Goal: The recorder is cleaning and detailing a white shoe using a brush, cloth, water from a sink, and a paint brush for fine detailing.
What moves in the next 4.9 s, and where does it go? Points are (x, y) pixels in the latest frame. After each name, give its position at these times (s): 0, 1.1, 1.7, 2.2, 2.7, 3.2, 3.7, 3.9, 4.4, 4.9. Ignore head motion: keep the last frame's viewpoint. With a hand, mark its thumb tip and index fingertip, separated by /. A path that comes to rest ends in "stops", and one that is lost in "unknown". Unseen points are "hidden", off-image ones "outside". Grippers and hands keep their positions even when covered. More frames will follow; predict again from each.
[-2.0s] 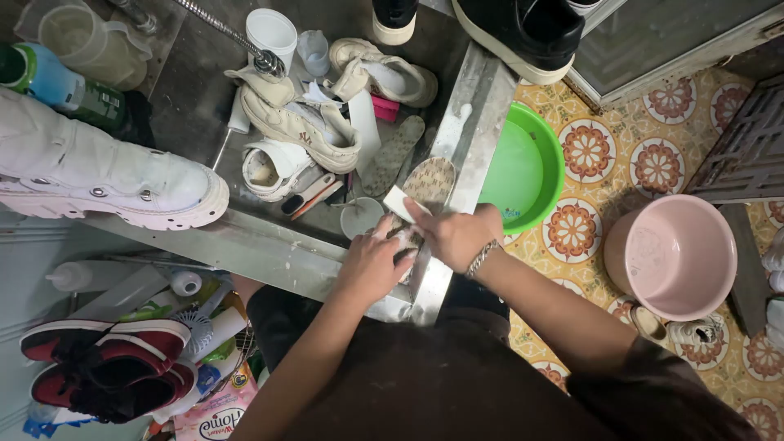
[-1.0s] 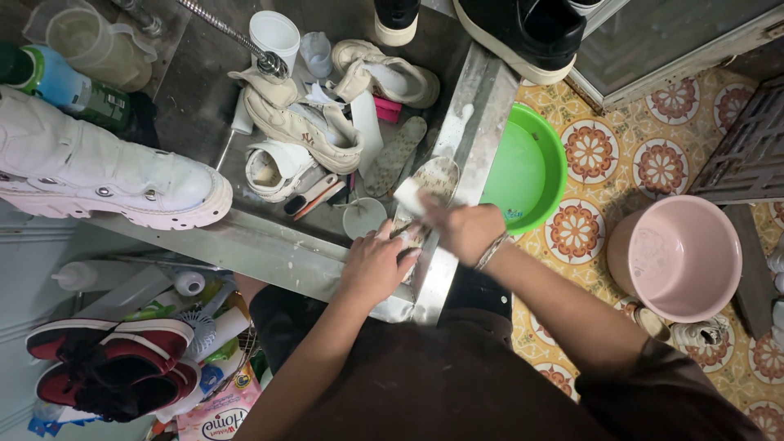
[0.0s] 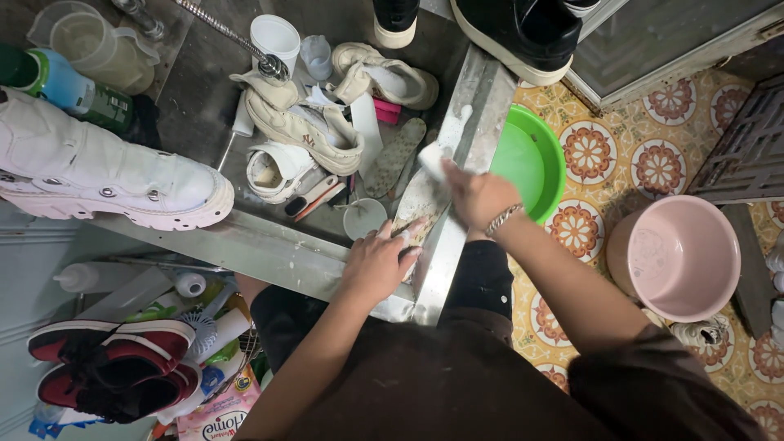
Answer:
white scrub brush: (439, 165) (410, 208) (425, 192) (436, 183) (444, 169) (430, 200) (446, 172) (421, 192) (430, 155) (422, 177)
left hand: (418, 251)/(424, 219) (418, 252)/(403, 244) (415, 257)/(401, 245) (416, 254)/(404, 242) (417, 248)/(402, 245) (415, 256)/(401, 244) (418, 250)/(404, 241) stops
right hand: (443, 193)/(439, 167) (429, 219)/(421, 190) (429, 229)/(441, 184) (428, 220)/(449, 178) (428, 210)/(456, 169) (421, 239)/(451, 191) (428, 209)/(462, 166) (415, 234)/(441, 186) (424, 194)/(444, 149) (419, 221)/(440, 169)

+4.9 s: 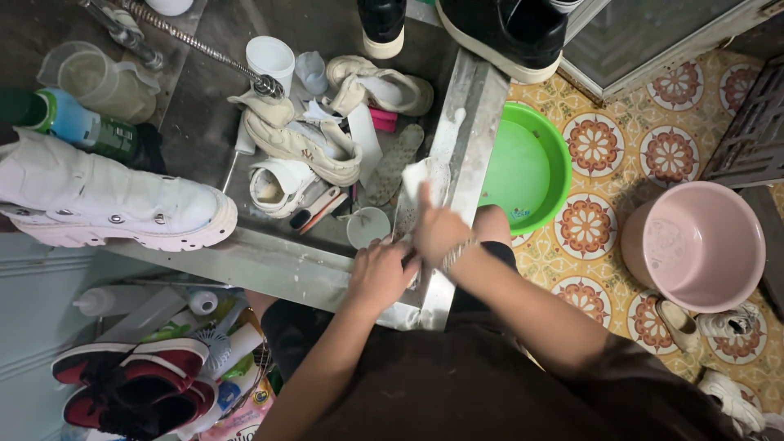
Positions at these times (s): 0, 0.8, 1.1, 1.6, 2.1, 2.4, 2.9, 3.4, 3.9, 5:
white scrub brush: (419, 189) (412, 204) (414, 214) (431, 176) (417, 209) (418, 209) (411, 215) (429, 188) (433, 186) (426, 196)
left hand: (418, 261)/(409, 253) (420, 263)/(411, 247) (419, 261)/(415, 239) (419, 254)/(426, 223) (418, 255)/(418, 235) (418, 255)/(428, 227) (417, 252)/(412, 240) (419, 254)/(427, 226) (418, 253)/(426, 231) (418, 255)/(419, 236)
right hand: (418, 231)/(436, 180) (427, 226)/(420, 195) (444, 232)/(427, 204) (449, 199)/(433, 177) (434, 219)/(422, 195) (434, 217)/(425, 198) (438, 222)/(425, 204) (442, 210)/(435, 187) (446, 205)/(438, 188) (437, 217)/(434, 195)

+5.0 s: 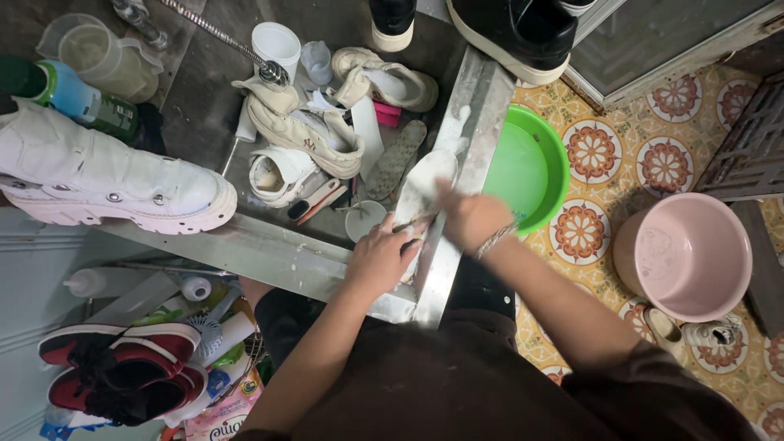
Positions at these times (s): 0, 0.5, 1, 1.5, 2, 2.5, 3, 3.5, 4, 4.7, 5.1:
patterned beige insole: (421, 208) (418, 207) (419, 208) (419, 205) (418, 206) (415, 206) (415, 207) (413, 208) (397, 193) (287, 173) (282, 180)
white scrub brush: (430, 186) (427, 195) (411, 232) (416, 220) (428, 202) (407, 231) (423, 207) (418, 222) (464, 194) hidden hidden
left hand: (419, 245)/(421, 226) (414, 244)/(381, 193) (413, 247)/(393, 193) (416, 244)/(393, 192) (417, 245)/(394, 194) (409, 247)/(390, 194) (416, 247)/(392, 196) (412, 247)/(389, 197) (391, 233)/(365, 195) (323, 224)/(319, 221) (324, 235)/(290, 203)
right hand: (440, 208)/(438, 186) (436, 222)/(432, 200) (435, 250)/(425, 226) (431, 241)/(426, 217) (437, 230)/(430, 209) (431, 249)/(423, 225) (438, 234)/(432, 211) (436, 242)/(427, 215) (472, 225)/(470, 203) (377, 221)/(375, 214) (382, 223)/(380, 219)

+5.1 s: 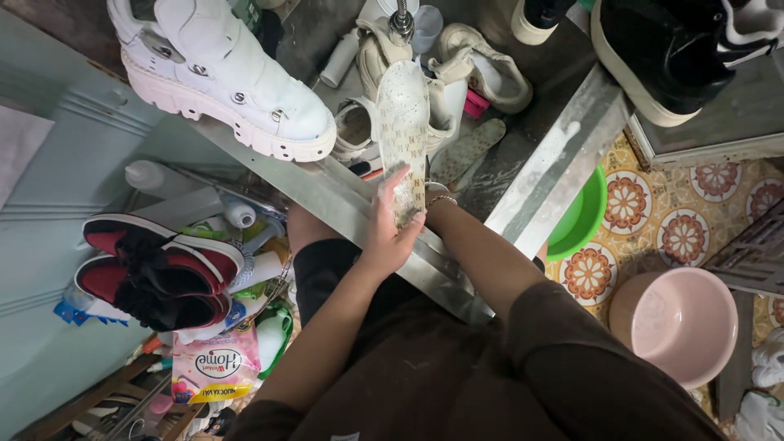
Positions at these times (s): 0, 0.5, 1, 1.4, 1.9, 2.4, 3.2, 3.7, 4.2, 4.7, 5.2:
patterned beige insole: (403, 141) (416, 130) (454, 173) (456, 183) (459, 200) (459, 198) (461, 200) (467, 204) (466, 204) (460, 200) (460, 198)
white scrub brush: hidden (465, 188) (483, 200) (474, 218) (485, 220) (486, 227) (481, 239) (472, 247) (480, 248) (486, 232) (501, 223)
left hand: (418, 211)/(404, 168) (424, 213)/(421, 164) (462, 241)/(459, 186) (461, 242)/(458, 186) (464, 246)/(459, 189) (451, 255)/(459, 194) (460, 254)/(464, 197) (454, 256)/(466, 199) (454, 262)/(464, 200) (464, 260)/(469, 200) (463, 259)/(472, 203)
right hand: (443, 213)/(439, 207) (479, 218)/(474, 203) (485, 233)/(495, 235) (490, 252)/(485, 237) (492, 252)/(495, 219) (496, 269)/(489, 252) (492, 277)/(485, 246) (489, 277)/(480, 247) (492, 263)/(498, 238) (500, 254)/(502, 226) (504, 253)/(505, 221)

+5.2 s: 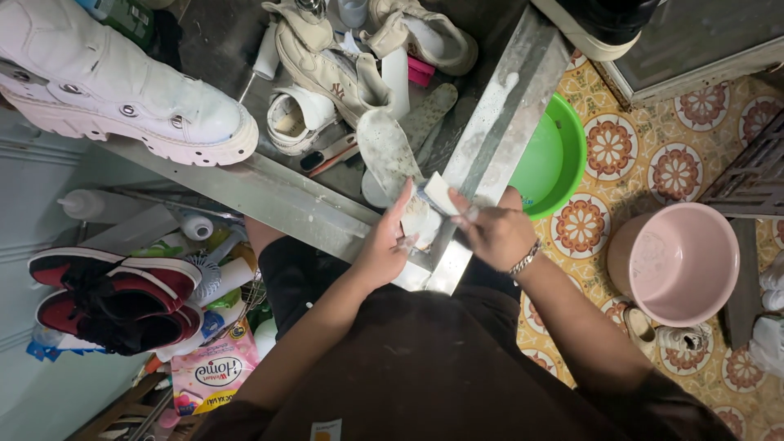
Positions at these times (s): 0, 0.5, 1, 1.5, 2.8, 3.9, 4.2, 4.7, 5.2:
patterned beige insole: (399, 179) (403, 178) (409, 182) (409, 185) (395, 185) (381, 175) (357, 163) (342, 183) (339, 192)
white scrub brush: (443, 196) (437, 205) (426, 227) (421, 234) (435, 223) (453, 162) (409, 181) hidden hidden
left hand: (415, 240)/(412, 181) (416, 240)/(408, 183) (412, 242)/(406, 180) (409, 244)/(405, 184) (410, 240)/(400, 180) (405, 231)/(386, 178) (394, 228)/(369, 175) (355, 236)/(356, 184) (349, 237)/(348, 205)
right hand: (453, 226)/(447, 194) (446, 241)/(441, 211) (444, 249)/(427, 225) (442, 249)/(429, 223) (456, 240)/(447, 214) (465, 189)/(464, 162) (416, 190)/(406, 170) (384, 185)/(388, 172) (398, 183)/(403, 179)

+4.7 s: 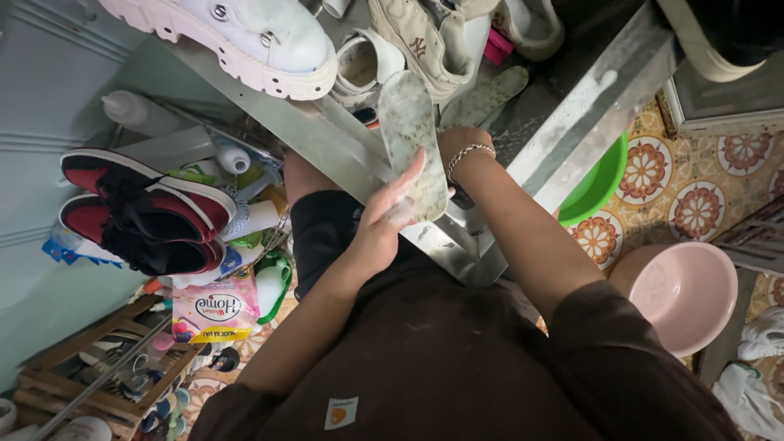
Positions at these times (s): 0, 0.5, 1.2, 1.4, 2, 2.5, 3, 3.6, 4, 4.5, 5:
patterned beige insole: (413, 147) (399, 156) (426, 177) (430, 177) (436, 178) (439, 180) (430, 215) (494, 199) (511, 190) (523, 192) (529, 179)
white scrub brush: hidden hidden (425, 196) (414, 206) (424, 202) (424, 204) (448, 213) (530, 184) (494, 190) (539, 158) (512, 164)
left hand: (413, 208)/(426, 152) (397, 206)/(405, 172) (398, 222)/(399, 179) (404, 220)/(407, 183) (414, 217)/(409, 183) (414, 220)/(414, 197) (390, 237)/(394, 209) (471, 212)/(463, 196) (480, 206)/(481, 190) (484, 202)/(484, 200) (493, 195)/(488, 187)
right hand: (434, 159)/(439, 146) (444, 160)/(448, 156) (451, 223)/(439, 205) (445, 233)/(435, 211) (463, 230)/(442, 202) (455, 231)/(444, 213) (461, 244)/(455, 211) (530, 214)/(539, 181) (498, 234)/(503, 196) (520, 201)/(551, 164) (492, 213)/(516, 187)

